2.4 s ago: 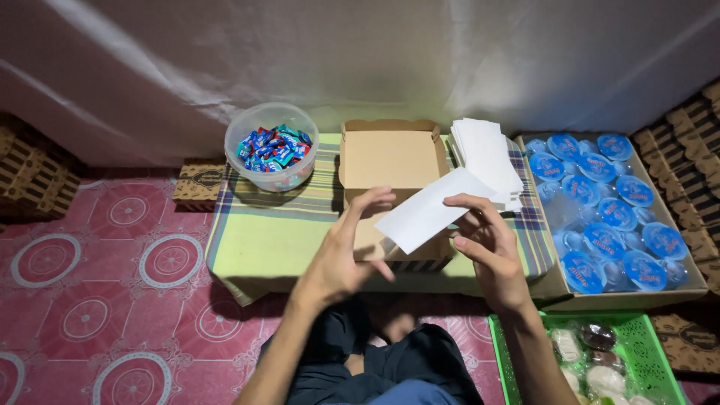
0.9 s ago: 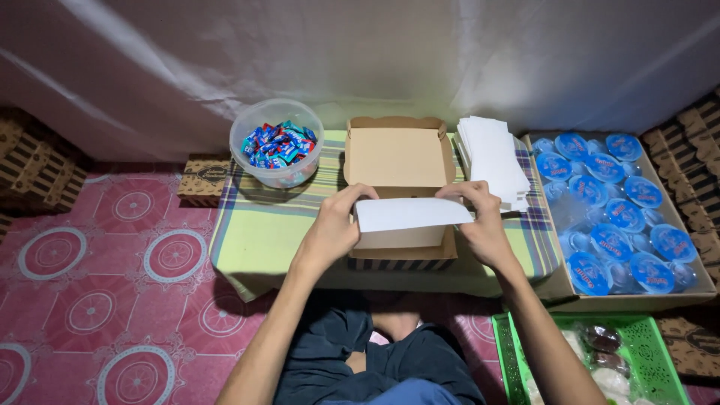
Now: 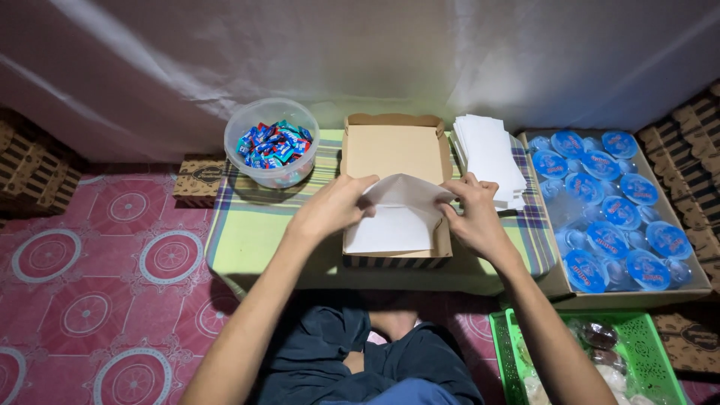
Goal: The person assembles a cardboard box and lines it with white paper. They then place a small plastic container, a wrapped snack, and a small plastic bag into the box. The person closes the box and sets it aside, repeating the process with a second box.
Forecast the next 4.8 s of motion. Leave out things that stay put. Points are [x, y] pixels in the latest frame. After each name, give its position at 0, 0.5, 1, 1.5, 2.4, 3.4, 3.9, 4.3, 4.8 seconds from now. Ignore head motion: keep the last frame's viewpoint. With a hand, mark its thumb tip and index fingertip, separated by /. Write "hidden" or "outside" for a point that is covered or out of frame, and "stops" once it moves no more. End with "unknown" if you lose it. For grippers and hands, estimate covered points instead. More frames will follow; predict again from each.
white paper liner sheet: [394, 216] [394, 224] [392, 220] [393, 220] [379, 213] [368, 213] [367, 214] [382, 216] [394, 222]
left hand: [370, 213]/[377, 196] [366, 209]/[375, 180] [417, 256]/[396, 234] [396, 268]/[391, 251] [385, 268]/[383, 258] [387, 265]/[382, 257] [389, 264]/[384, 253] [391, 264]/[391, 233] [405, 270]/[397, 234]
right hand: [441, 206]/[435, 200] [442, 208]/[431, 201] [436, 206]/[430, 202] [432, 201]/[428, 200] [376, 219]/[364, 208] [366, 212]/[359, 209] [380, 216]/[373, 210] [400, 222]/[392, 209] [448, 230]/[419, 204]

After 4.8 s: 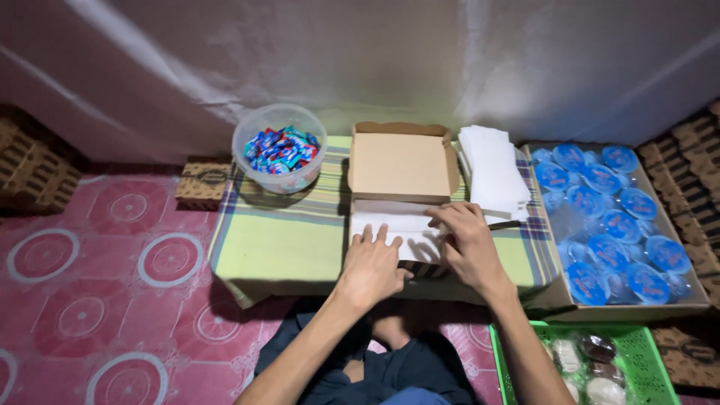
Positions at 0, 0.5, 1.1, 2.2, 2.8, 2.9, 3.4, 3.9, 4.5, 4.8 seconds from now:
water cup with blue lid: [586, 283] [586, 283] [596, 277] [616, 283] [436, 223] [399, 226] [367, 234] [366, 235] [366, 239] [370, 232]
left hand: [406, 277]/[399, 241] [409, 266]/[410, 229] [342, 234]/[355, 203] [335, 243]/[348, 200] [385, 282]/[355, 206] [386, 276]/[350, 201] [380, 277]/[349, 205] [376, 276]/[357, 209] [384, 276]/[371, 229] [384, 274]/[372, 220]
right hand: [452, 238]/[423, 211] [541, 256]/[533, 246] [574, 268]/[624, 274] [629, 260]/[680, 242] [435, 191]/[438, 194] [394, 193]/[404, 197] [354, 207]/[371, 212] [364, 212]/[372, 212] [379, 224]/[368, 212] [422, 217]/[418, 199]

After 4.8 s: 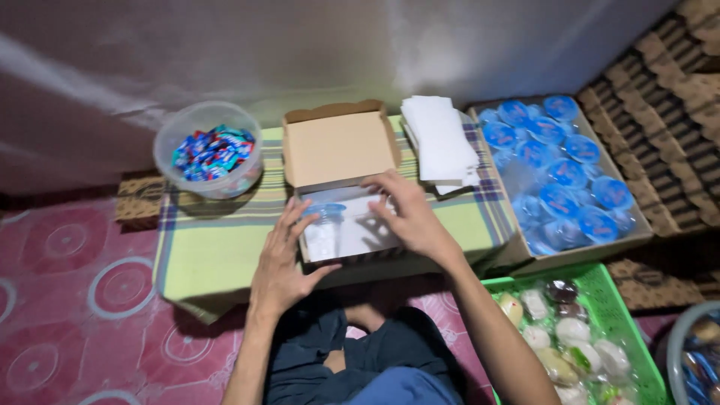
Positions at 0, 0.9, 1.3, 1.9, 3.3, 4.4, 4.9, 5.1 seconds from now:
wrapped white cake with purple topping: [534, 304] [534, 304] [534, 304] [535, 300] [386, 234] stops
left hand: [344, 268]/[321, 216] [336, 267]/[321, 211] [342, 262]/[327, 208] [344, 264]/[328, 210] [350, 267]/[326, 217] [391, 275]/[381, 226] [379, 259]/[383, 222] [374, 257]/[379, 221]
right hand: [370, 205]/[364, 186] [570, 258]/[569, 248] [539, 315]/[530, 297] [532, 299]/[549, 284] [389, 245]/[381, 205] [401, 227]/[379, 217] [499, 237]/[491, 227] [571, 268]/[567, 253]

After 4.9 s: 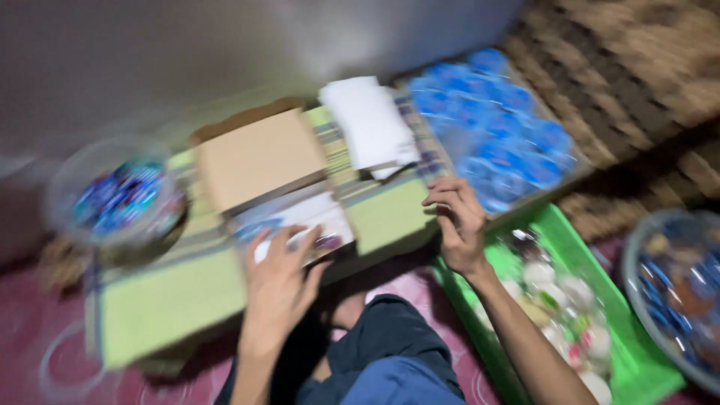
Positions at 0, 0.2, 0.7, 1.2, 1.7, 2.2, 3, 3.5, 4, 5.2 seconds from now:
vanilla bun in blue wrapper: hidden hidden [672, 267] [671, 266] [652, 267] [475, 220] [316, 199] [307, 214] [296, 227] [312, 220]
left hand: [324, 268]/[317, 230] [320, 266]/[316, 228] [316, 270]/[304, 234] [316, 271]/[305, 235] [322, 271]/[309, 234] [332, 268]/[318, 234] [331, 273]/[323, 242] [328, 271]/[318, 242] [326, 272]/[312, 247] [313, 236]/[284, 230]
right hand: [436, 215]/[424, 208] [512, 225]/[504, 212] [653, 276]/[655, 257] [652, 276]/[678, 262] [646, 269]/[700, 269] [470, 228]/[504, 200] [323, 212]/[319, 167] [302, 201]/[299, 200] [320, 215]/[280, 210] [330, 216]/[314, 220]

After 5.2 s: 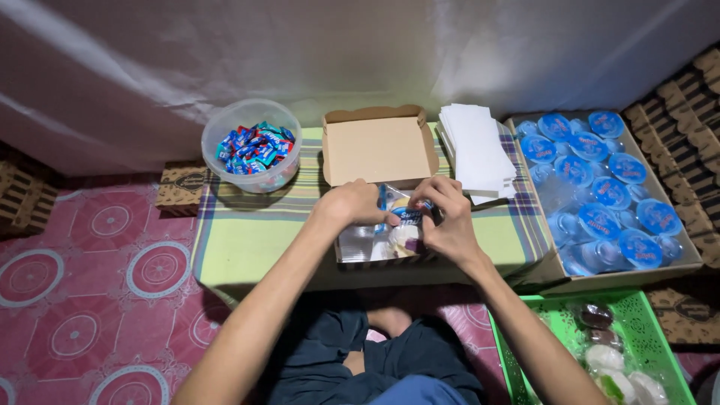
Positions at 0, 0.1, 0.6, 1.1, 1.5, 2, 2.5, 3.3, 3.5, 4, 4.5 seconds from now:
clear bag of straws: [559, 196] [559, 196] [559, 196] [559, 196] [563, 189] [603, 177] [618, 167] [565, 159] stops
single clear straw: hidden hidden hidden hidden hidden hidden hidden [567, 242] [587, 229] [529, 178] [381, 179]
left hand: [398, 224]/[369, 211] [395, 223]/[368, 210] [380, 219]/[369, 200] [325, 220]/[314, 190] [321, 218]/[312, 186] [328, 218]/[317, 189] [328, 219]/[321, 192] [330, 219]/[325, 196] [330, 218]/[324, 195] [332, 225]/[340, 196] [334, 224]/[344, 197]
right hand: [424, 211]/[411, 208] [424, 210]/[411, 207] [428, 208]/[410, 202] [594, 198]/[599, 185] [582, 195]/[585, 191] [664, 166]/[667, 161] outside [565, 240]/[566, 238] [596, 222]/[605, 220] [557, 170]/[571, 165] [408, 166]/[411, 164]

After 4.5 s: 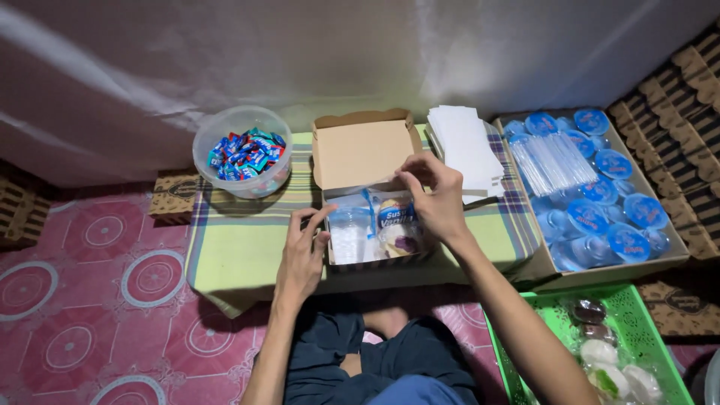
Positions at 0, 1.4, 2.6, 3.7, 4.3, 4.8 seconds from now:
brown cardboard snack box: [369, 188] [369, 188] [369, 188] [371, 191] [373, 206] [375, 222]
left hand: [327, 233]/[336, 205] [325, 227]/[333, 207] [323, 228]/[331, 209] [315, 194]/[303, 162] [305, 205]/[307, 174] [315, 253]/[323, 215]
right hand: [398, 174]/[400, 171] [398, 192]/[384, 186] [419, 170]/[416, 166] [414, 180]/[426, 148] [426, 193]/[421, 173] [424, 249]/[417, 209]

